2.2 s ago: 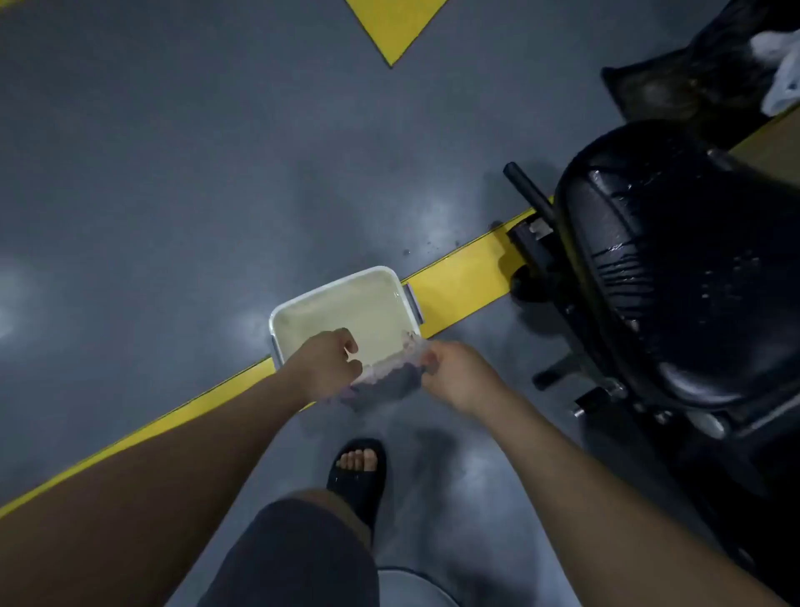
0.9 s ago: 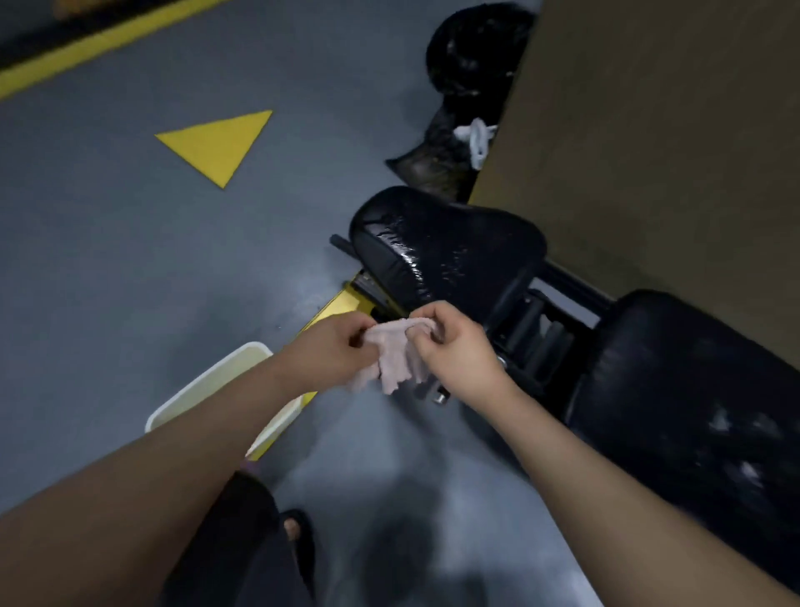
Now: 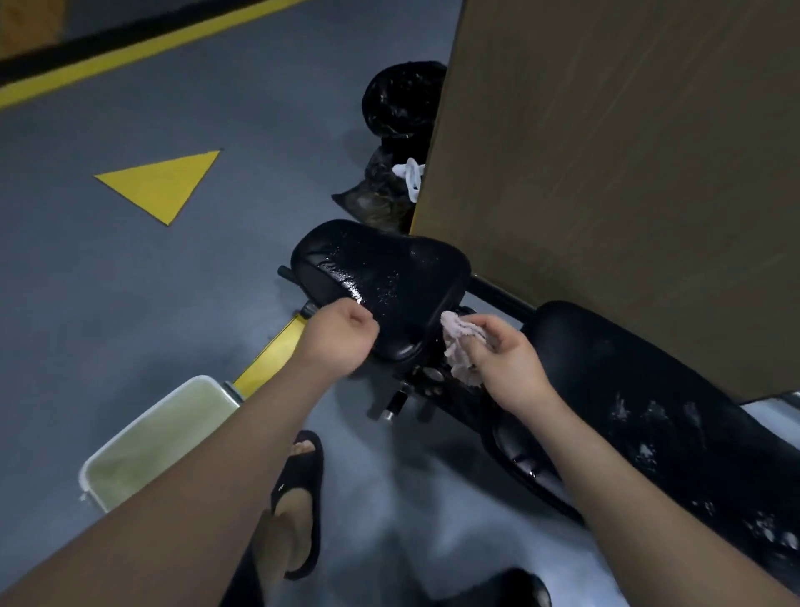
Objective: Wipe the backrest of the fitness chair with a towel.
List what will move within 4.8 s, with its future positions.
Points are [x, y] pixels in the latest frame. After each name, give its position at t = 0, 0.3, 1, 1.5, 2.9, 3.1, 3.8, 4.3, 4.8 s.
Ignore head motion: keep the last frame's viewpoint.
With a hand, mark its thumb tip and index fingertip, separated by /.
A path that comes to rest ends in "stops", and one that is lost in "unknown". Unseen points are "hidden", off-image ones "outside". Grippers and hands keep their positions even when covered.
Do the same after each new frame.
small pale pink towel: [460, 344] [468, 273] [440, 253] [437, 241] [403, 237] [367, 226] [402, 231] [413, 232] [432, 254]
left hand: [370, 320]/[376, 320] [392, 277]/[383, 260] [412, 306]/[392, 263] [411, 307]/[394, 263] [390, 301]/[383, 261] [388, 299]/[381, 259] [385, 301]/[382, 263] [388, 300]/[379, 263] [392, 302]/[380, 263]
right hand: [464, 328]/[457, 321] [475, 268]/[465, 257] [458, 256]/[446, 256] [446, 243]/[439, 235] [405, 232]/[399, 232] [369, 227]/[362, 222] [399, 227]/[397, 231] [419, 229]/[406, 228] [451, 256]/[433, 250]

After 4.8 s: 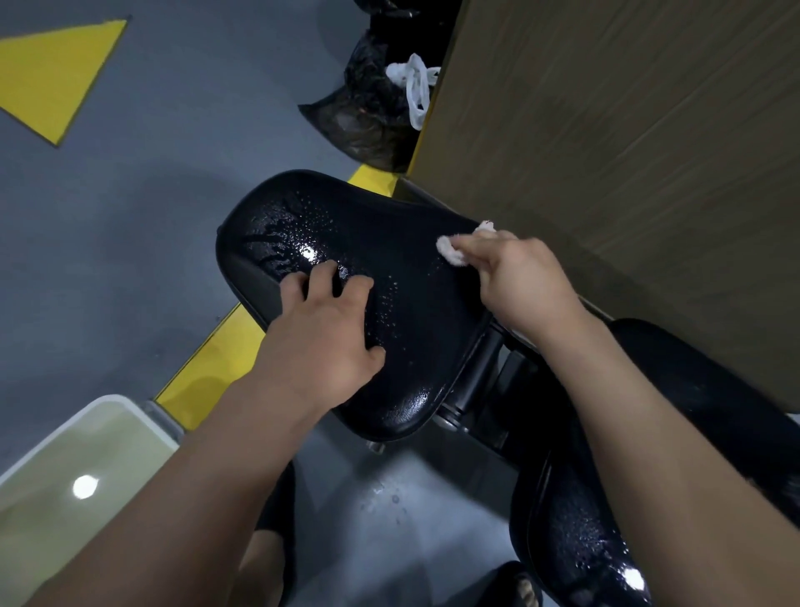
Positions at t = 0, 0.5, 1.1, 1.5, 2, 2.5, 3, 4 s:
small pale pink towel: [452, 249] [431, 250] [416, 212] [429, 209] [443, 222] [470, 225] [477, 238] [500, 260]
left hand: [384, 342]/[366, 268] [388, 345]/[366, 272] [383, 350]/[366, 269] [384, 351]/[366, 269] [387, 350]/[369, 267] [388, 352]/[368, 272] [394, 358]/[370, 276] [413, 359]/[371, 274]
right hand: [485, 257]/[455, 243] [462, 256]/[440, 256] [426, 204]/[416, 206] [432, 205]/[423, 207] [445, 217]/[455, 223] [488, 230]/[478, 223] [496, 248]/[488, 241] [508, 279]/[500, 261]

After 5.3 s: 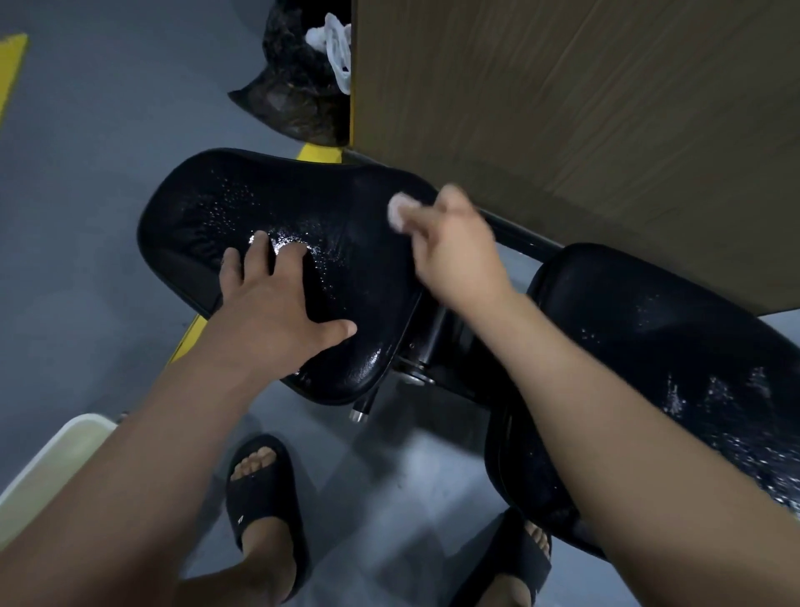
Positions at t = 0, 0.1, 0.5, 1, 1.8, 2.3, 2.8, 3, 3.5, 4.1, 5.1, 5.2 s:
small pale pink towel: [401, 212] [405, 197] [385, 181] [359, 185] [299, 243] [278, 230] [313, 164] [272, 160] [231, 156] [290, 175] [269, 204] [267, 200]
left hand: [354, 321]/[302, 239] [354, 325]/[303, 241] [335, 329]/[296, 240] [318, 331]/[273, 236] [290, 323]/[230, 235] [289, 322]/[230, 235] [289, 320]/[231, 233] [287, 319]/[230, 232] [280, 319]/[228, 234] [258, 310]/[216, 238] [206, 201]/[200, 221] [224, 191]/[240, 177]
right hand: [421, 221]/[405, 223] [422, 205]/[413, 213] [404, 185]/[393, 189] [376, 188]/[363, 186] [328, 253]/[303, 241] [314, 233]/[281, 226] [327, 165]/[310, 164] [295, 165]/[270, 155] [251, 154]/[231, 147] [316, 179]/[291, 178] [314, 134]/[317, 138] [288, 136]/[310, 172]

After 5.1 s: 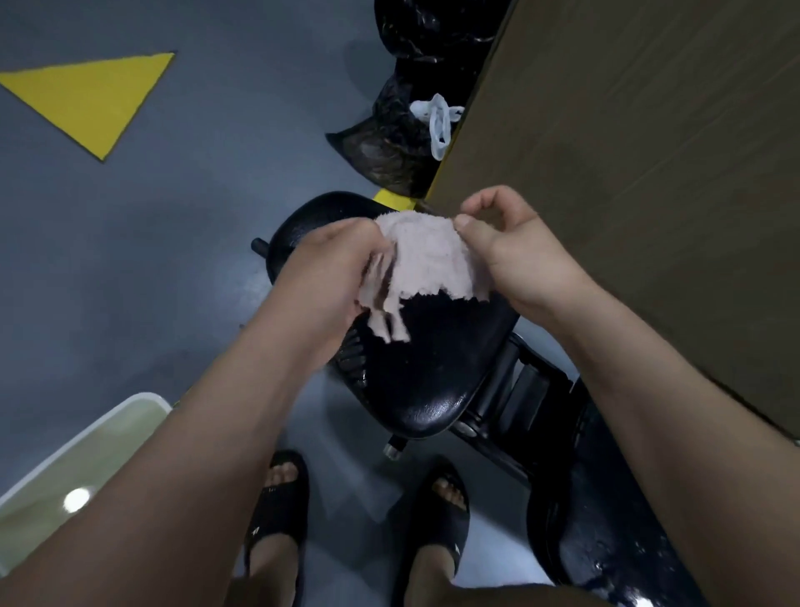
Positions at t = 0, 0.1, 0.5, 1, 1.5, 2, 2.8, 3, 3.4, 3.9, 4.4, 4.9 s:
small pale pink towel: [421, 260] [421, 257] [443, 238] [437, 254] [367, 221] [352, 213] [404, 232] [371, 210] [391, 220] [367, 213] [340, 211] [325, 211]
left hand: [391, 254]/[376, 265] [402, 248]/[418, 240] [375, 237]/[378, 237] [353, 280]/[327, 245] [364, 325]/[319, 235] [366, 325]/[320, 234] [348, 318]/[279, 226] [351, 315]/[282, 223] [350, 316]/[282, 222] [347, 315]/[280, 219] [351, 333]/[307, 254] [338, 324]/[308, 252]
right hand: [462, 213]/[464, 216] [448, 212]/[450, 240] [453, 222]/[450, 244] [439, 224]/[442, 206] [370, 214]/[361, 204] [351, 206]/[348, 194] [405, 220]/[397, 225] [373, 199]/[369, 207] [394, 207]/[396, 225] [367, 205]/[367, 210] [347, 207]/[334, 190] [341, 216]/[328, 194]

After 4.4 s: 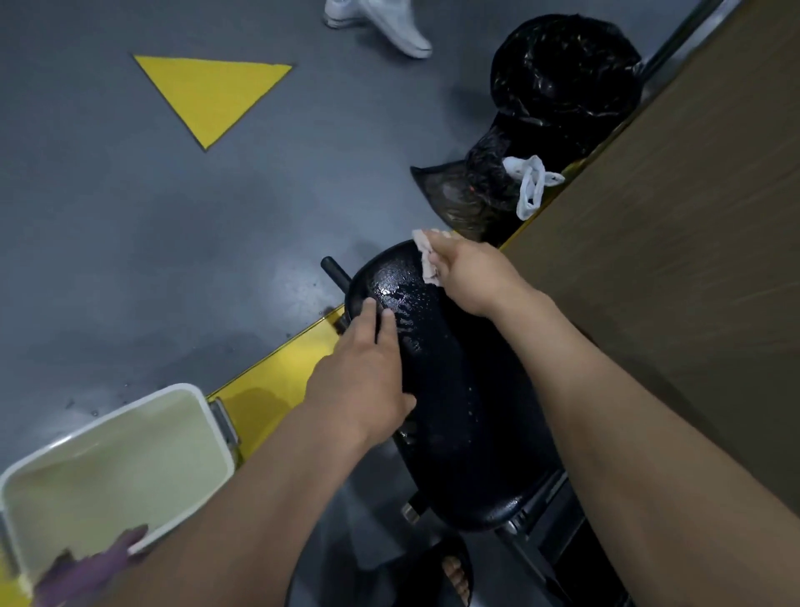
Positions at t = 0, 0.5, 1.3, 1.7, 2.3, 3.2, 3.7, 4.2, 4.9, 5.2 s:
small pale pink towel: [428, 258] [412, 254] [427, 272] [393, 269] [415, 244] [425, 250] [432, 265] [426, 266] [478, 288] [433, 308]
left hand: [415, 391]/[389, 298] [404, 379]/[390, 295] [396, 378]/[388, 296] [394, 379]/[388, 298] [397, 374]/[383, 308] [398, 377]/[379, 307] [397, 378]/[378, 310] [401, 374]/[382, 315] [393, 360]/[380, 301] [378, 365]/[355, 290]
right hand: [436, 256]/[425, 235] [428, 263]/[419, 238] [444, 286]/[426, 252] [403, 265]/[389, 246] [416, 227]/[420, 244] [442, 260]/[430, 242] [457, 294]/[437, 250] [445, 291]/[432, 237] [491, 281]/[478, 268] [446, 306]/[438, 307]

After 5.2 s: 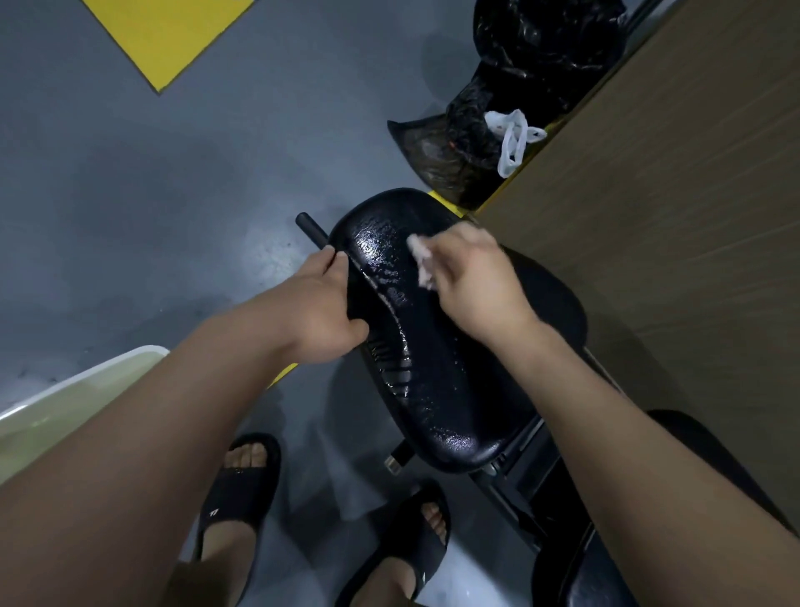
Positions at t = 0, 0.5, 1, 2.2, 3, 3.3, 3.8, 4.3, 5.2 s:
small pale pink towel: [421, 260] [399, 250] [390, 275] [373, 234] [347, 318] [324, 248] [328, 269] [351, 285] [380, 362]
left hand: [366, 319]/[339, 243] [367, 324]/[341, 249] [392, 350]/[340, 243] [393, 353]/[329, 227] [308, 315]/[284, 293] [311, 306]/[290, 293] [281, 299]/[284, 290] [315, 289]/[329, 237] [383, 317]/[331, 233]
right hand: [435, 257]/[426, 259] [402, 257]/[402, 244] [410, 278]/[388, 262] [387, 232]/[370, 231] [373, 310]/[345, 319] [340, 242]/[326, 239] [349, 267]/[328, 272] [370, 281]/[348, 276] [409, 358]/[379, 363]

